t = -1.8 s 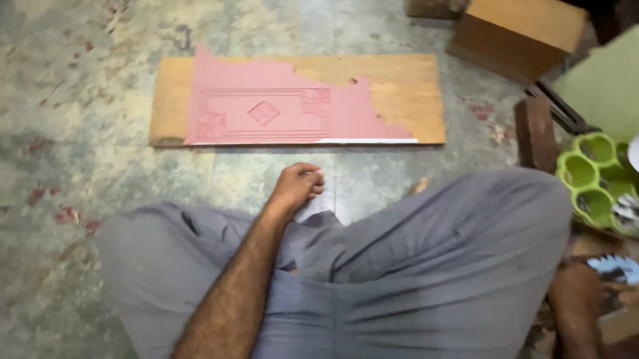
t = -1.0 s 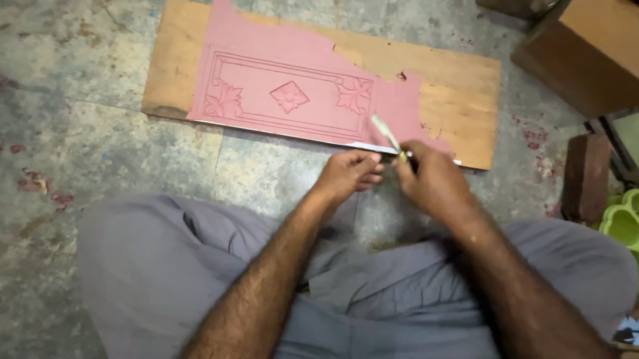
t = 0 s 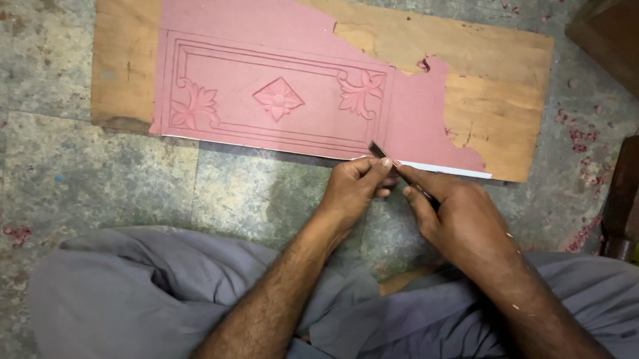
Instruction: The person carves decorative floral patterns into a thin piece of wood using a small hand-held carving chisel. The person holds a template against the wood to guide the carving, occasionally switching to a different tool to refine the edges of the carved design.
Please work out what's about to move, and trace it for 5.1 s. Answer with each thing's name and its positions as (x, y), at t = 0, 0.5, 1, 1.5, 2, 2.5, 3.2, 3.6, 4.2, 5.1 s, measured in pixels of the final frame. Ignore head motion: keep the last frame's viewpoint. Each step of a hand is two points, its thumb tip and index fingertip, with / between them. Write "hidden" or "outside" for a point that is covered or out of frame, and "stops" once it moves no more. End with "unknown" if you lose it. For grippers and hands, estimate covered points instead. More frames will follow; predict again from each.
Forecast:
flat chisel with dark handle: (406, 177) (403, 190) (386, 208) (374, 221) (360, 237) (367, 217) (394, 217) (408, 223) (406, 221) (395, 220)
left hand: (387, 161)/(398, 169) (386, 161)/(396, 168) (386, 161)/(394, 173) (384, 160)/(387, 178) (383, 167)/(380, 176) (388, 162)/(390, 174) (389, 160)/(385, 178) (390, 159)/(335, 112) (393, 156)/(330, 108) (386, 158)/(330, 100)
right hand: (404, 192)/(400, 164) (410, 196)/(399, 168) (407, 198)/(396, 172) (399, 192)/(391, 166) (403, 187)/(406, 162) (402, 199)/(396, 170) (404, 196)/(393, 167) (405, 194)/(399, 167) (402, 173)/(405, 148) (391, 185)/(389, 156)

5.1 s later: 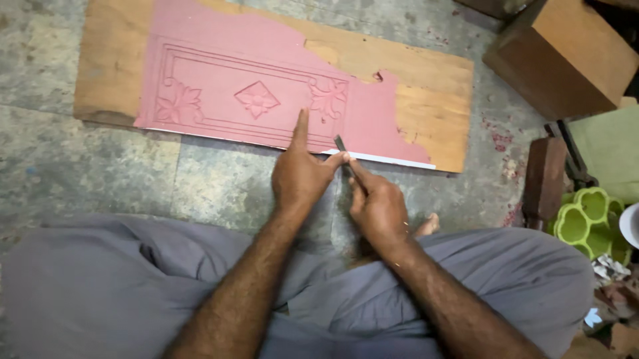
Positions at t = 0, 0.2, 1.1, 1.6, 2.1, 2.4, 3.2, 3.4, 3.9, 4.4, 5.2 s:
flat chisel with dark handle: (354, 174) (358, 176) (414, 191) (533, 226) outside outside outside outside hidden hidden hidden
left hand: (348, 158)/(299, 109) (345, 155)/(299, 110) (331, 140)/(315, 128) (342, 135)/(317, 125) (344, 159)/(328, 137) (352, 167)/(344, 176) (352, 178)/(348, 181) (358, 214)/(350, 214) (308, 238)/(304, 223) (377, 248)/(367, 240) (329, 190)/(322, 164)
right hand: (353, 181)/(351, 156) (350, 178)/(349, 154) (380, 168)/(385, 148) (454, 167)/(453, 150) outside (502, 321)/(504, 322) (516, 343)/(511, 345) (489, 344)/(482, 337) (542, 299)/(523, 298) outside/(630, 207) outside

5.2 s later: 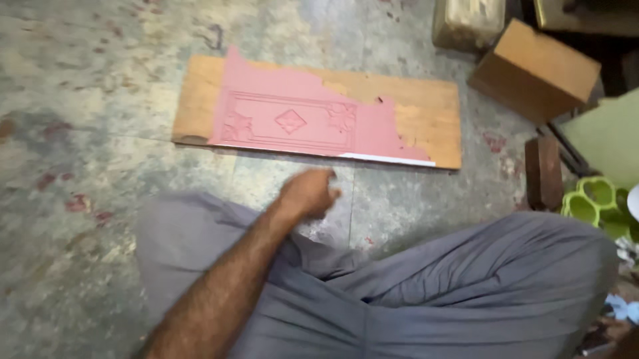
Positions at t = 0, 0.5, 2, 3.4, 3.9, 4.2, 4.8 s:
narrow gouge with brass ferrule and black handle: hidden (355, 176) (344, 174) (364, 177) (352, 172) (346, 175) (352, 157)
left hand: (336, 194)/(330, 179) (335, 157)/(338, 141) (340, 154)/(334, 158) (324, 146)/(310, 110) (345, 152)/(312, 107) (344, 152)/(313, 107) (333, 137)/(313, 109)
right hand: (503, 90)/(503, 83) (349, 175)/(349, 177) (341, 170)/(341, 157) (359, 179)/(365, 167) (350, 173)/(352, 163) (343, 176)/(346, 167) (348, 156)/(353, 148)

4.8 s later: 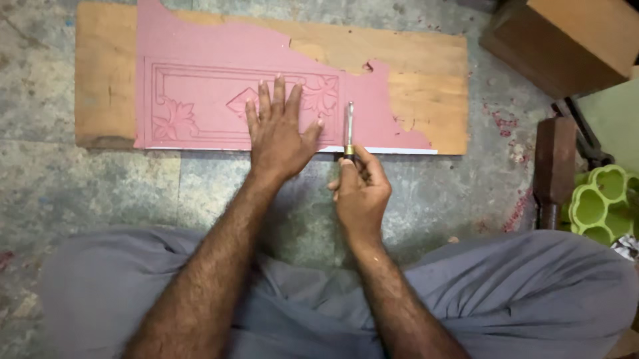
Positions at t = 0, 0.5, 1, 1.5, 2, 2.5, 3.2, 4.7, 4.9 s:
narrow gouge with brass ferrule and black handle: (348, 157) (348, 176) (346, 177) (344, 174) (337, 174) (330, 169) (328, 168) (341, 169) (340, 168)
left hand: (324, 126)/(296, 83) (333, 144)/(297, 78) (341, 157)/(296, 80) (340, 154)/(296, 79) (337, 153)/(297, 80) (334, 146)/(298, 79) (332, 144)/(295, 80) (337, 142)/(304, 66) (337, 142)/(304, 67)
right hand: (345, 163)/(350, 147) (344, 183)/(350, 165) (343, 185)/(345, 166) (342, 181)/(344, 164) (334, 180)/(336, 164) (325, 177)/(330, 160) (323, 174)/(327, 159) (341, 165)/(338, 146) (339, 163)/(337, 144)

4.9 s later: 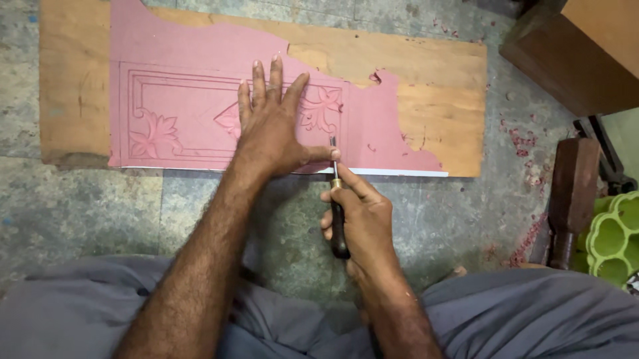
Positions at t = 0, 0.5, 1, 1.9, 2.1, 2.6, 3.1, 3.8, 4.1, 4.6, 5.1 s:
narrow gouge with brass ferrule and black handle: (336, 193) (339, 188) (351, 180) (335, 187) (337, 187) (352, 173) (339, 202) (331, 202) (329, 199) (330, 192) (329, 182)
left hand: (335, 162)/(301, 74) (334, 155)/(298, 73) (325, 139)/(294, 76) (333, 158)/(297, 72) (334, 154)/(298, 69) (334, 143)/(295, 68) (323, 118)/(302, 59) (332, 165)/(305, 67) (334, 163)/(304, 67) (335, 152)/(303, 64) (334, 146)/(304, 64)
right hand: (336, 190)/(335, 165) (337, 181)/(333, 160) (349, 177)/(349, 152) (334, 179)/(332, 158) (336, 178)/(333, 158) (350, 162)/(338, 150) (338, 202)/(341, 176) (329, 200)/(332, 176) (327, 198)/(333, 171) (331, 189)/(331, 165) (329, 181)/(331, 156)

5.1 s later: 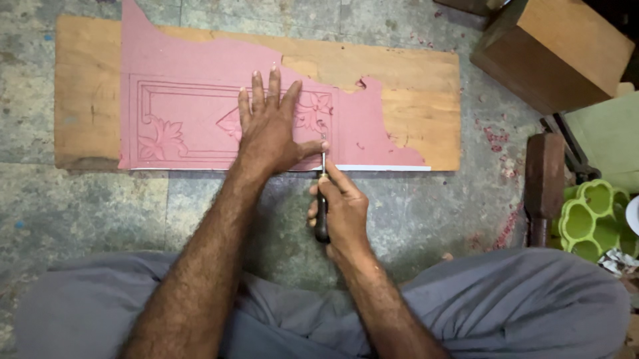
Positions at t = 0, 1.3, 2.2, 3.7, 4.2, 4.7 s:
narrow gouge with brass ferrule and black handle: (323, 184) (324, 187) (326, 193) (328, 182) (358, 181) (327, 207)
left hand: (327, 152)/(297, 80) (326, 150)/(294, 79) (325, 162)/(295, 83) (327, 148)/(294, 81) (319, 150)/(292, 85) (323, 176)/(297, 87)
right hand: (323, 183)/(325, 161) (324, 185)/(324, 164) (325, 191)/(325, 169) (327, 178)/(327, 161) (358, 178)/(354, 158) (326, 204)/(326, 185)

